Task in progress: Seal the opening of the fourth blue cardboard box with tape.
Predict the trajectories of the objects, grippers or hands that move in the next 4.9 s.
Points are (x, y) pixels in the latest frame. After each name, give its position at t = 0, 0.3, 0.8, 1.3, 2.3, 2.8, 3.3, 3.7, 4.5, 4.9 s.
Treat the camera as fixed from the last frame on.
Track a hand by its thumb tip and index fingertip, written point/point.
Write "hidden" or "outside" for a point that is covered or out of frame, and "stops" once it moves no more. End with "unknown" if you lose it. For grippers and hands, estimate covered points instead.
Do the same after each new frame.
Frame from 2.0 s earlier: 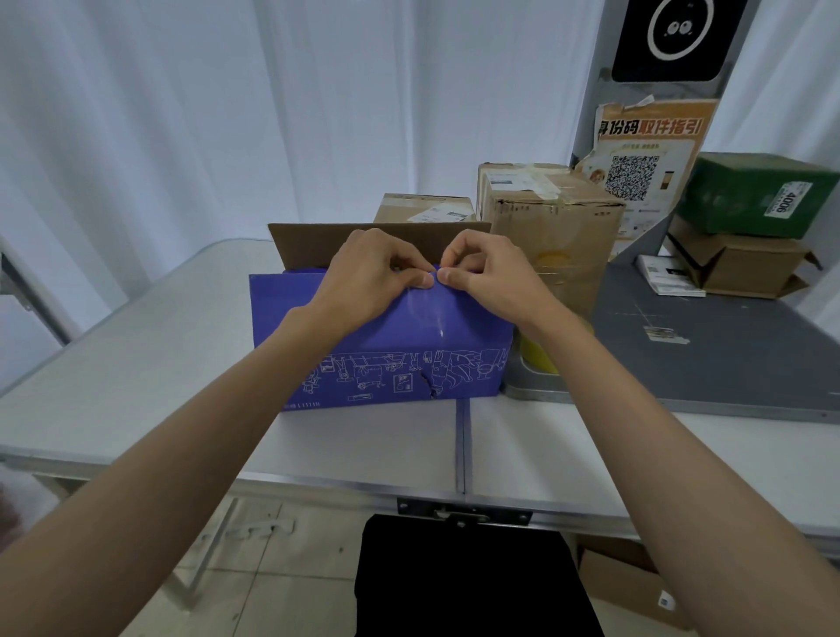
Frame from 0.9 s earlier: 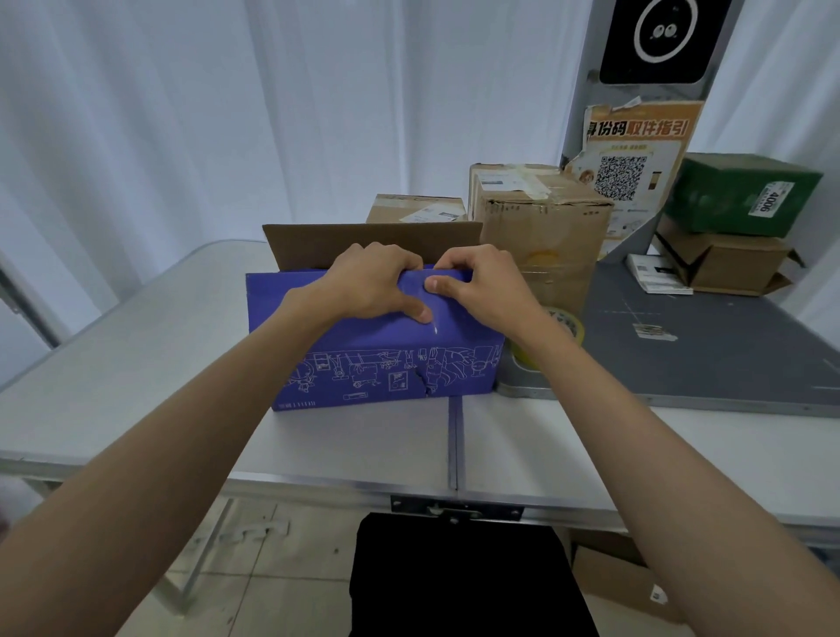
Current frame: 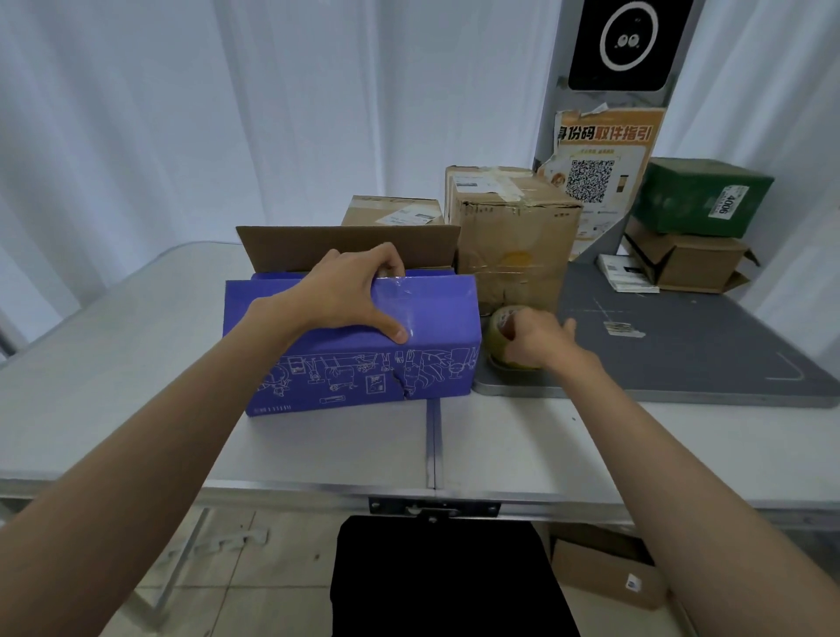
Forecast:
yellow tape roll: (509, 338) (508, 321) (494, 222) (368, 231) (362, 239) (361, 242) (362, 246) (329, 259) (289, 274) (293, 272)
left hand: (412, 336)/(399, 281) (418, 317)/(391, 212) (385, 288)/(365, 289) (360, 284)/(359, 285) (331, 228)/(348, 222) (336, 212)/(335, 207) (301, 209)/(298, 214) (263, 248)/(261, 254) (232, 306)/(229, 309) (240, 305)/(235, 310)
right hand: (506, 347)/(511, 342) (510, 323)/(507, 320) (499, 237)/(502, 227) (395, 264)/(391, 250) (389, 271)/(386, 257) (387, 245)/(392, 258) (396, 252)/(403, 234) (374, 272)/(372, 252) (339, 282)/(347, 261) (346, 269)/(351, 253)

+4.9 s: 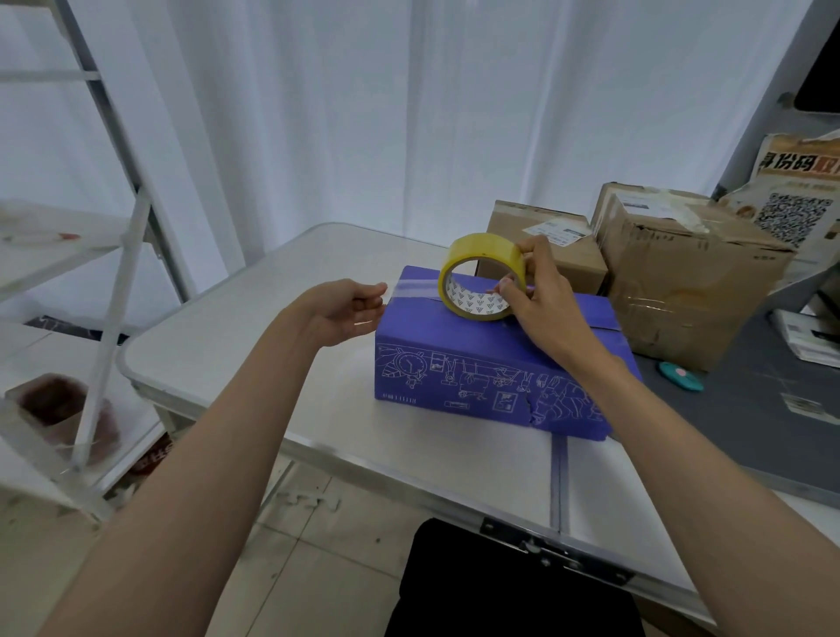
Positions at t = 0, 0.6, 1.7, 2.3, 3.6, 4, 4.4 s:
yellow tape roll: (482, 276) (479, 277) (482, 274) (482, 273) (520, 271) stops
left hand: (388, 292)/(382, 295) (390, 302)/(401, 309) (413, 287)/(409, 302) (413, 274)/(400, 290) (415, 272)/(417, 280) (448, 304)/(435, 273) (449, 308)/(445, 281)
right hand: (504, 277)/(512, 261) (502, 278)/(509, 261) (499, 283)/(509, 262) (501, 280)/(510, 258) (537, 266)/(542, 255) (532, 264)/(540, 259) (522, 272)/(540, 256)

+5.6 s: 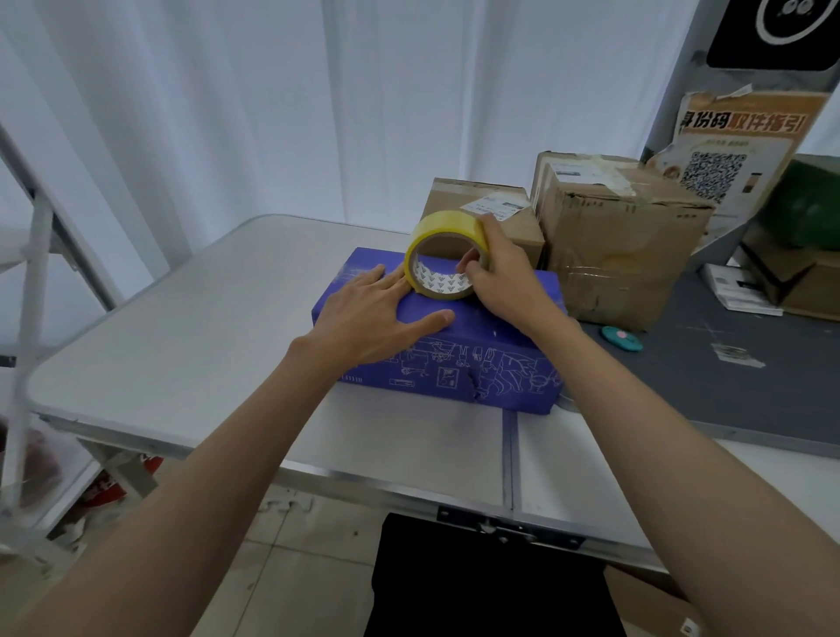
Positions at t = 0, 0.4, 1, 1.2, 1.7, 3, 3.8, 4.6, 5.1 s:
blue cardboard box: (440, 335) (438, 334) (440, 334) (440, 334) (431, 333) (413, 330) (409, 326) (408, 319) (408, 319)
yellow tape roll: (446, 255) (458, 255) (489, 259) (488, 259) (472, 259) (536, 265) (526, 265) (515, 276) (571, 336)
left hand: (450, 313)/(425, 266) (445, 317)/(415, 265) (444, 321)/(424, 269) (447, 319)/(429, 271) (467, 312)/(449, 275) (468, 339)/(434, 272) (555, 340)/(476, 272) (505, 346)/(471, 276) (505, 346)/(484, 281)
right hand: (476, 261)/(466, 230) (490, 246)/(472, 212) (504, 254)/(512, 238) (496, 267)/(506, 250) (478, 269)/(490, 261) (556, 263)/(554, 257) (545, 271)/(550, 218) (526, 288)/(532, 275) (578, 325)/(588, 326)

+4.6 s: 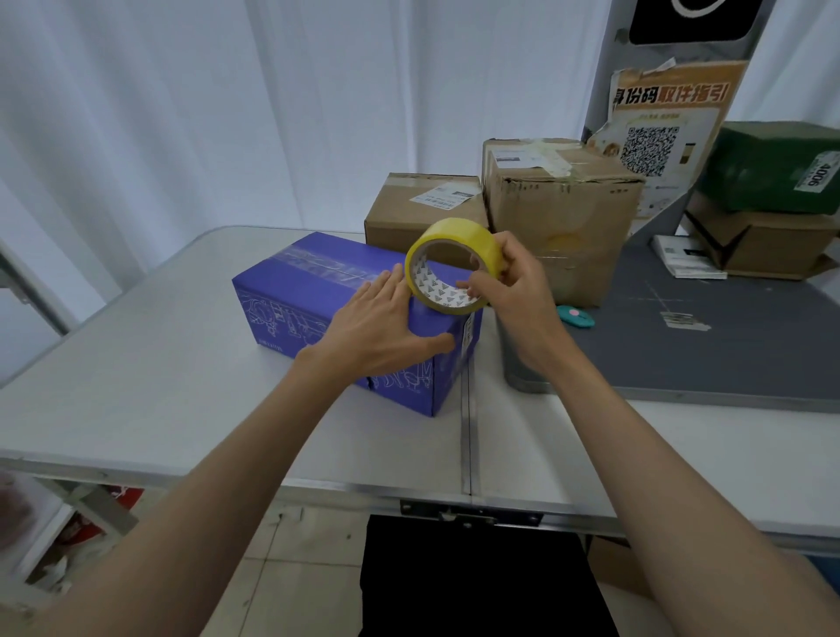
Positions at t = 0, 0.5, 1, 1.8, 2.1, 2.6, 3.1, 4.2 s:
blue cardboard box: (357, 319) (357, 319) (358, 317) (355, 314) (353, 316) (344, 314) (337, 314) (335, 315)
yellow tape roll: (453, 265) (514, 318) (492, 352) (480, 364) (473, 367) (453, 379) stops
small teal box cutter: (575, 317) (575, 317) (575, 317) (551, 308) (544, 306) (461, 285) (457, 296) (444, 315)
left hand: (453, 335)/(418, 269) (452, 335)/(431, 273) (445, 331)/(447, 280) (497, 317)/(438, 307) (495, 321)/(435, 306) (469, 333)/(420, 306) (473, 341)/(425, 302) (474, 352)/(425, 293)
right hand: (465, 276)/(468, 263) (520, 307)/(528, 307) (503, 324)/(494, 362) (572, 320)/(564, 312) (540, 317)/(533, 297) (464, 291)/(440, 269) (449, 308)/(444, 297) (453, 316)/(432, 318)

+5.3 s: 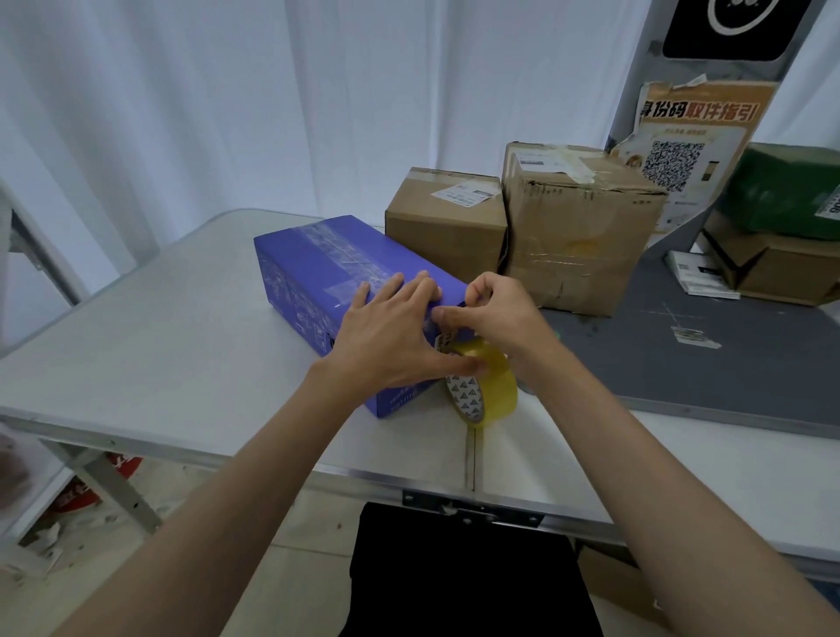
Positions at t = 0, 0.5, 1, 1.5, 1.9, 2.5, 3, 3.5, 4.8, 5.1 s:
left hand: (486, 364)/(436, 295) (485, 364)/(436, 302) (442, 308)/(433, 297) (486, 357)/(472, 321) (493, 365)/(495, 331) (503, 401)/(488, 333) (506, 403)/(484, 368) (508, 397)/(497, 334) (503, 379)/(499, 326) (494, 318)/(498, 317)
right hand: (429, 310)/(463, 304) (436, 314)/(469, 306) (433, 313)/(470, 312) (468, 341)/(459, 340) (493, 339)/(493, 325) (483, 336)/(475, 324) (495, 338)/(491, 327) (496, 342)/(482, 324) (491, 345)/(467, 353) (499, 333)/(472, 331)

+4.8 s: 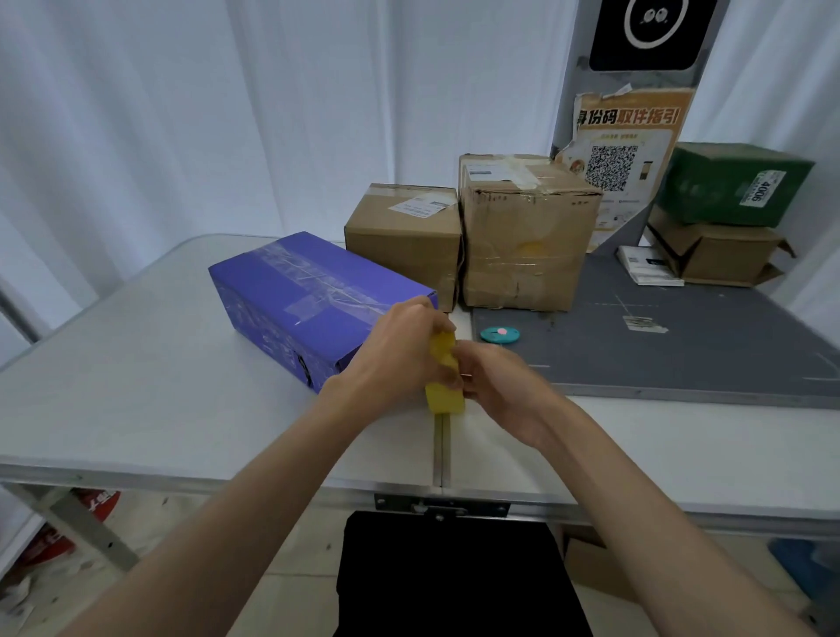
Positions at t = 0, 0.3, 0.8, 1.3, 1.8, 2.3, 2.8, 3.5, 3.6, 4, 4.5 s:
yellow tape roll: (445, 374) (450, 368) (447, 365) (454, 358) (462, 348) (466, 341) (470, 340) (479, 340) (479, 344) (482, 344) (481, 358)
left hand: (463, 377)/(457, 327) (450, 320)/(453, 319) (444, 318)/(442, 324) (447, 315)/(442, 325) (453, 304)/(468, 309) (466, 296)/(476, 300) (470, 296)/(476, 294) (479, 300)/(483, 306) (481, 306)/(483, 307) (487, 304)/(489, 302) (480, 316)/(478, 317)
right hand: (449, 346)/(427, 356) (455, 334)/(431, 334) (453, 341)/(437, 341) (457, 339)/(445, 339) (469, 324)/(457, 323) (476, 313)/(463, 319) (477, 310)/(466, 312) (487, 310)/(474, 323) (489, 311)/(477, 325) (492, 316)/(478, 320) (489, 331)/(473, 332)

